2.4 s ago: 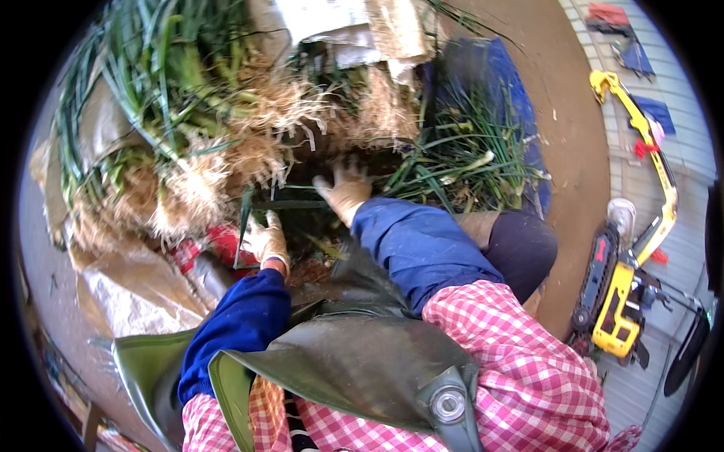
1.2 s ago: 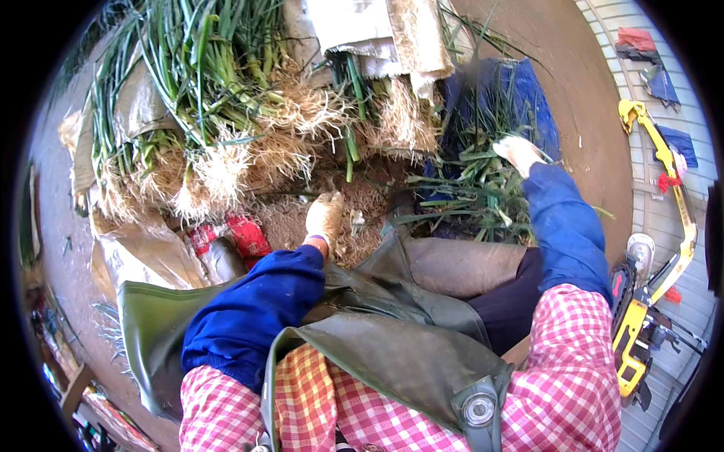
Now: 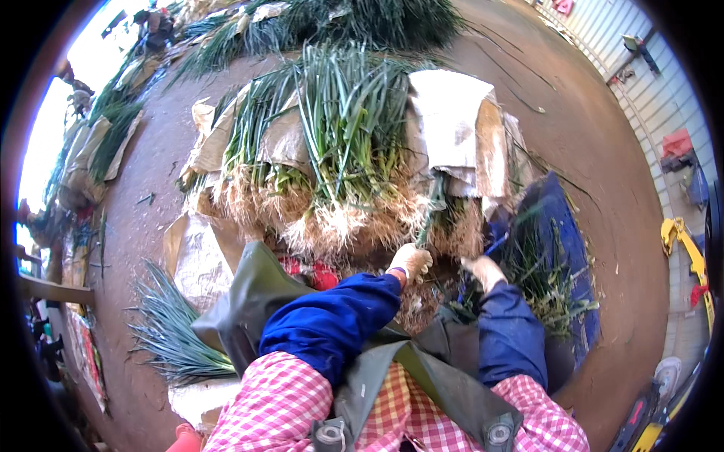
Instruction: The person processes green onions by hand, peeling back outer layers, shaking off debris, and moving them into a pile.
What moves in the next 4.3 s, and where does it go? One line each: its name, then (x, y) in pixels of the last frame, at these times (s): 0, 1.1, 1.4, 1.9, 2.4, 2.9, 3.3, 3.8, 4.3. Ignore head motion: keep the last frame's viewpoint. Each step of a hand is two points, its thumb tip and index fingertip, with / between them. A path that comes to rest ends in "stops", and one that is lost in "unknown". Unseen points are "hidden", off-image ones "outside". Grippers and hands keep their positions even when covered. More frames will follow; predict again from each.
small bunch of green onions: hidden hidden (337, 172) (364, 171) (369, 184) (366, 194) (370, 191) (352, 180) (343, 186)
wilted onion leaf: hidden hidden hidden hidden hidden hidden hidden (352, 166) (371, 234)
left hand: (430, 254)/(431, 259) (359, 243)/(368, 244) (352, 234)/(361, 229) (360, 229)/(374, 224) (368, 231)/(373, 231) (367, 235)/(377, 234) (361, 239)/(382, 234) (361, 233)/(369, 230) (360, 232)/(366, 228)
right hand: (461, 258)/(469, 268) (367, 184)/(383, 171) (398, 126)/(410, 127) (369, 198)/(360, 201) (378, 195)/(384, 197) (420, 186)/(396, 195) (392, 180)/(371, 189) (358, 195)/(368, 193) (388, 265)/(391, 256)

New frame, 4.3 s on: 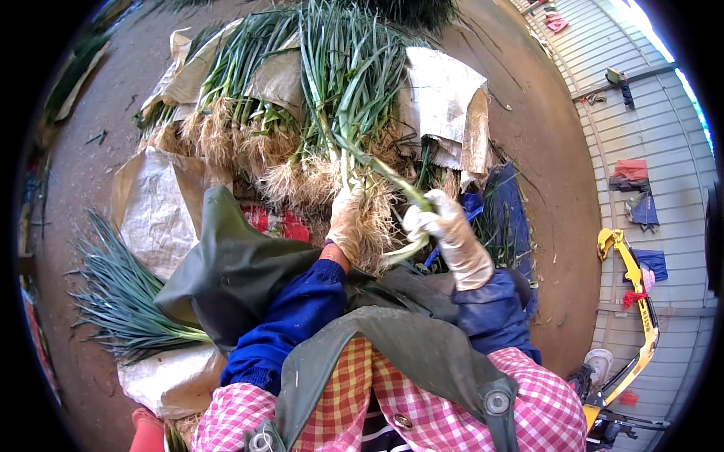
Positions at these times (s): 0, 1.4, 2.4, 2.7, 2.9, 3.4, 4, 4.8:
small bunch of green onions: (348, 136) (383, 141) (329, 125) (324, 122) (332, 131) (305, 130) (290, 128) (306, 128)
thin green onion: hidden hidden (387, 132) (422, 144) (399, 138) (407, 170) (406, 103) (406, 103)
left hand: (359, 183)/(363, 181) (384, 199)/(380, 196) (334, 175)/(346, 176) (333, 163)/(347, 157) (346, 171)/(357, 167) (313, 168)/(333, 168) (306, 162)/(322, 159) (335, 179)/(345, 179)
right hand: (413, 215)/(413, 207) (428, 19)/(413, 23) (396, 157)/(388, 163) (425, 179)/(402, 181) (399, 177)/(379, 180) (416, 220)/(404, 222) (391, 172)/(396, 162) (330, 198)/(327, 183)

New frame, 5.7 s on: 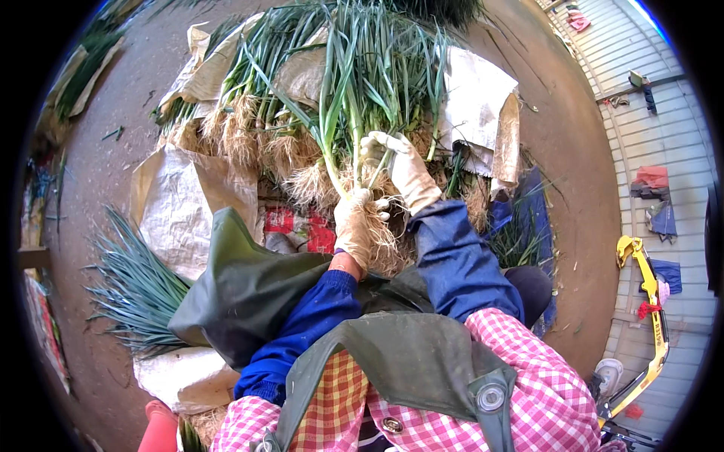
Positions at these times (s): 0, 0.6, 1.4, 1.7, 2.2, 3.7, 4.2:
small bunch of green onions: (342, 136) (355, 141) (372, 146) (372, 149) (351, 149) (340, 158) (354, 148)
thin green onion: (387, 153) (510, 144) (581, 250) hidden hidden hidden hidden
left hand: (365, 190)/(367, 188) (389, 211)/(398, 197) (416, 198)/(432, 190) (418, 210)/(429, 206) (379, 222)/(387, 215) (371, 211)/(374, 212) (383, 209)/(378, 196)
right hand: (381, 135)/(374, 139) (513, 172)/(516, 183) (575, 250)/(577, 246) (423, 198)/(406, 186) (381, 152)/(356, 152) (371, 227)/(375, 228) (362, 205)/(377, 206)

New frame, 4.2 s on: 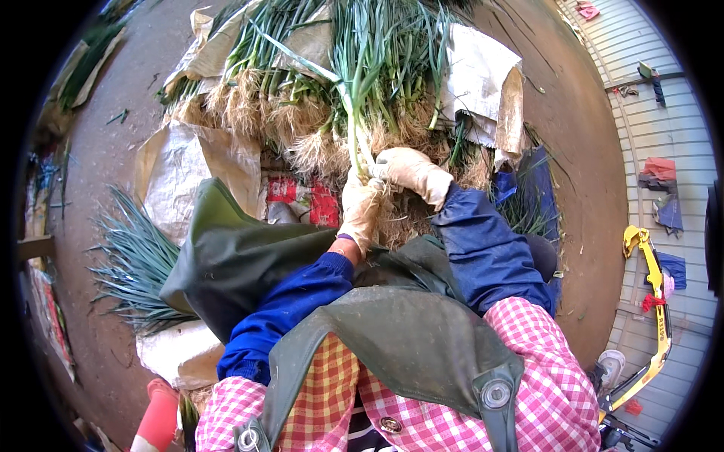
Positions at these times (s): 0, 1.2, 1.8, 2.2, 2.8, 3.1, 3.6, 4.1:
small bunch of green onions: (354, 113) (368, 132) (363, 111) (353, 107) (341, 101) (329, 98) (323, 98) (324, 107)
thin green onion: (440, 79) (440, 79) (440, 79) (440, 79) (440, 79) (441, 75) (475, 56) hidden
long green onion leaf: (305, 62) (302, 80) (375, 143) hidden hidden hidden hidden hidden
left hand: (382, 172)/(377, 160) (388, 175)/(384, 166) (382, 167)/(381, 162) (383, 165)/(380, 154) (368, 156)/(375, 154) (369, 147)/(379, 143) (361, 150)/(376, 156) (364, 162)/(374, 154)
right hand: (362, 170)/(378, 172) (337, 92)/(351, 92) (482, 200)/(463, 192) (433, 180)/(433, 164) (389, 268)/(388, 273) (429, 129)/(433, 134) (503, 110)/(490, 112) (539, 237)/(542, 241)

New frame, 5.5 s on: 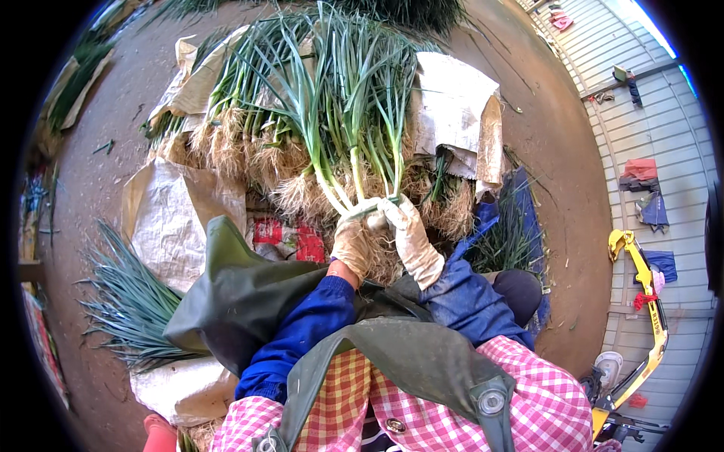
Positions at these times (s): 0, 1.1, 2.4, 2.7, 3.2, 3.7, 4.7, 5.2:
small bunch of green onions: (334, 158) (316, 166) (332, 153) (330, 155) (328, 156) (327, 143) (296, 144) (302, 149)
slender green onion: (397, 153) (367, 150) (443, 142) (368, 155) (370, 157) (543, 209) hidden hidden
left hand: (371, 203)/(378, 200) (360, 198)/(358, 200) (360, 203)/(359, 196) (356, 204)/(361, 203) (366, 203)/(374, 202) (357, 183)/(359, 185) (330, 191)/(338, 183) (334, 197)/(341, 192)
right hand: (393, 203)/(383, 202) (373, 176)/(363, 178) (432, 166)/(427, 164) (358, 188)/(349, 185) (368, 214)/(369, 211) (550, 255)/(545, 253) (444, 100)/(435, 98) (365, 170)/(380, 157)

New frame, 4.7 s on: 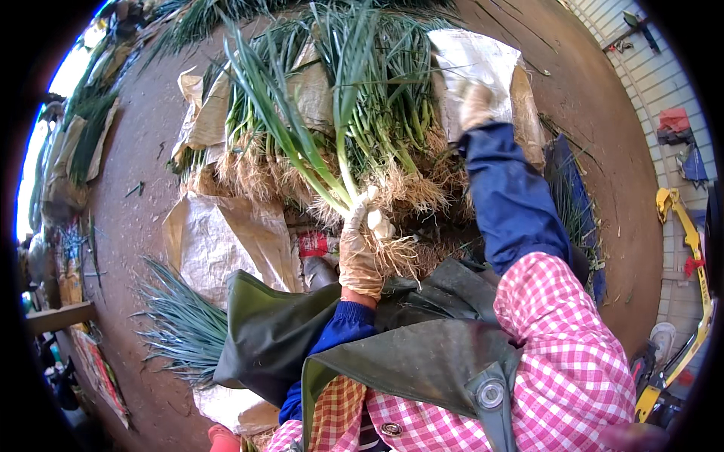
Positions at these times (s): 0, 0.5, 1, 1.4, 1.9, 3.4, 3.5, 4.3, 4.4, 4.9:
small bunch of green onions: (325, 158) (334, 160) (337, 156) (337, 164) (346, 164) (354, 174) (362, 170) (358, 165) (361, 167) (376, 159)
large bunch of green onions with roots: (396, 130) (404, 122) (423, 123) (403, 137) stops
long green onion leaf: hidden hidden hidden hidden hidden (423, 170) (473, 178) hidden hidden hidden
left hand: (369, 202)/(377, 191) (376, 204)/(383, 198) (380, 204)/(389, 195) (386, 202)/(395, 194) (390, 205)/(398, 202) (401, 204)/(405, 187) (413, 209)/(414, 185) (413, 205)/(405, 197) (414, 206)/(406, 199) (416, 207)/(422, 191)
right hand: (477, 80)/(466, 79) (407, 167)/(421, 150) (446, 131)/(430, 126) (437, 137)/(438, 136) (338, 132)/(350, 142) (451, 140)/(433, 138) (521, 148)/(496, 141) (590, 215)/(588, 221) (508, 194)/(504, 195) (401, 204)/(407, 201)

